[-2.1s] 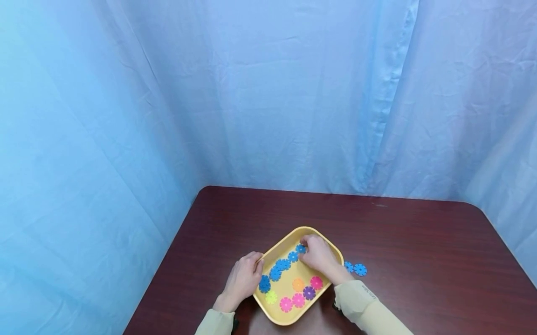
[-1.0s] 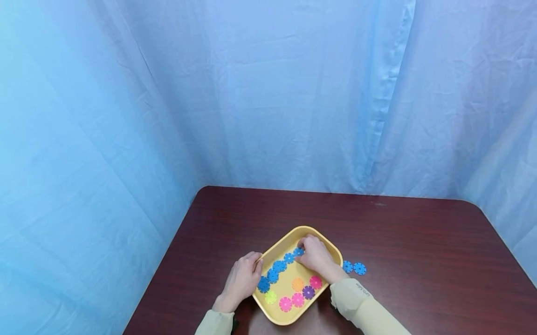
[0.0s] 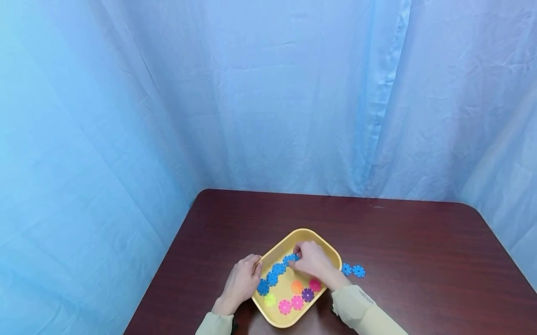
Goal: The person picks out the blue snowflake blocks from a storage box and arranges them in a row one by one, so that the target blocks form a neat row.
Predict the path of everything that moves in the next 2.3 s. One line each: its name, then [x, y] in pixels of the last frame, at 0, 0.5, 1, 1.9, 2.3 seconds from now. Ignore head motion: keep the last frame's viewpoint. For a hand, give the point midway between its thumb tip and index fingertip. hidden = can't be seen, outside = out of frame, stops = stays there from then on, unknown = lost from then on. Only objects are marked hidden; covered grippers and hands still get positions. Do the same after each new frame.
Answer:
blue snowflake block: [294, 258] [291, 254] [293, 252] [307, 249] [314, 249]
right hand: [295, 259] [292, 255] [295, 252] [309, 250] [316, 249]

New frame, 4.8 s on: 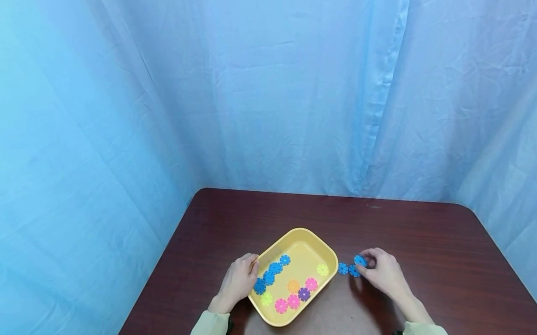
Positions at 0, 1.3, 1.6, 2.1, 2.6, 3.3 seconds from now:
blue snowflake block: [360, 261] [368, 271] stops
right hand: [361, 260] [370, 270] [370, 271] [371, 262] [366, 251] [349, 240]

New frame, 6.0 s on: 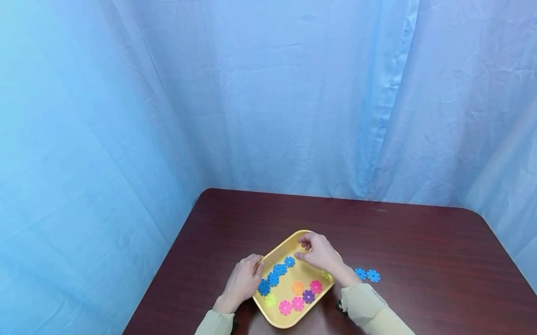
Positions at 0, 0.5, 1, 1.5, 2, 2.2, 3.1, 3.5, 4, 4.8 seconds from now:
blue snowflake block: [289, 262] [289, 262] [289, 262] [289, 262] [289, 263] [289, 263] [293, 258] [297, 254] [306, 251] [326, 251]
right hand: [300, 247] [297, 253] [294, 257] [293, 261] [292, 262] [293, 263] [296, 258] [299, 255] [309, 252] [329, 252]

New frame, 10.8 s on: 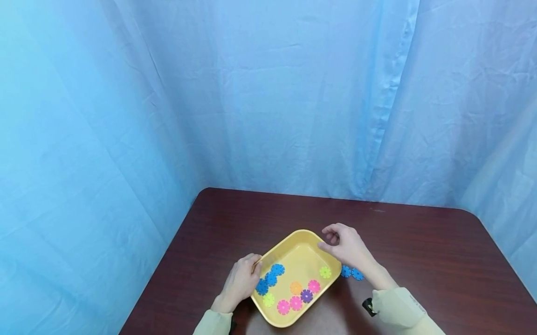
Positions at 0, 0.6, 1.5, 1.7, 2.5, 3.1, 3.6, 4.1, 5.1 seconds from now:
blue snowflake block: [277, 269] [277, 269] [277, 269] [277, 269] [277, 269] [276, 270] [276, 270] [279, 265] [290, 251]
right hand: [325, 238] [312, 242] [290, 253] [288, 256] [283, 267] [280, 269] [280, 270] [284, 264] [294, 252]

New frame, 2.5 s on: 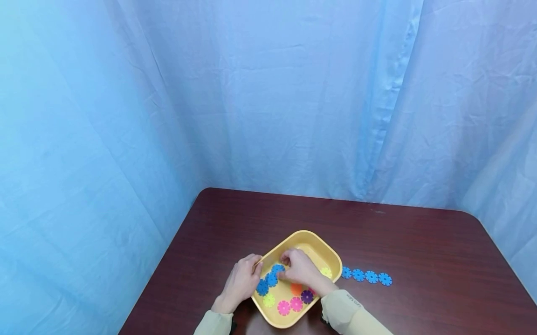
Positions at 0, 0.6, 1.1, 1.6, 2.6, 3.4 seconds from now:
blue snowflake block: [277, 270] [277, 271] [277, 270] [280, 265] [291, 251] [308, 248]
right hand: [283, 267] [281, 270] [281, 271] [284, 265] [295, 253] [311, 249]

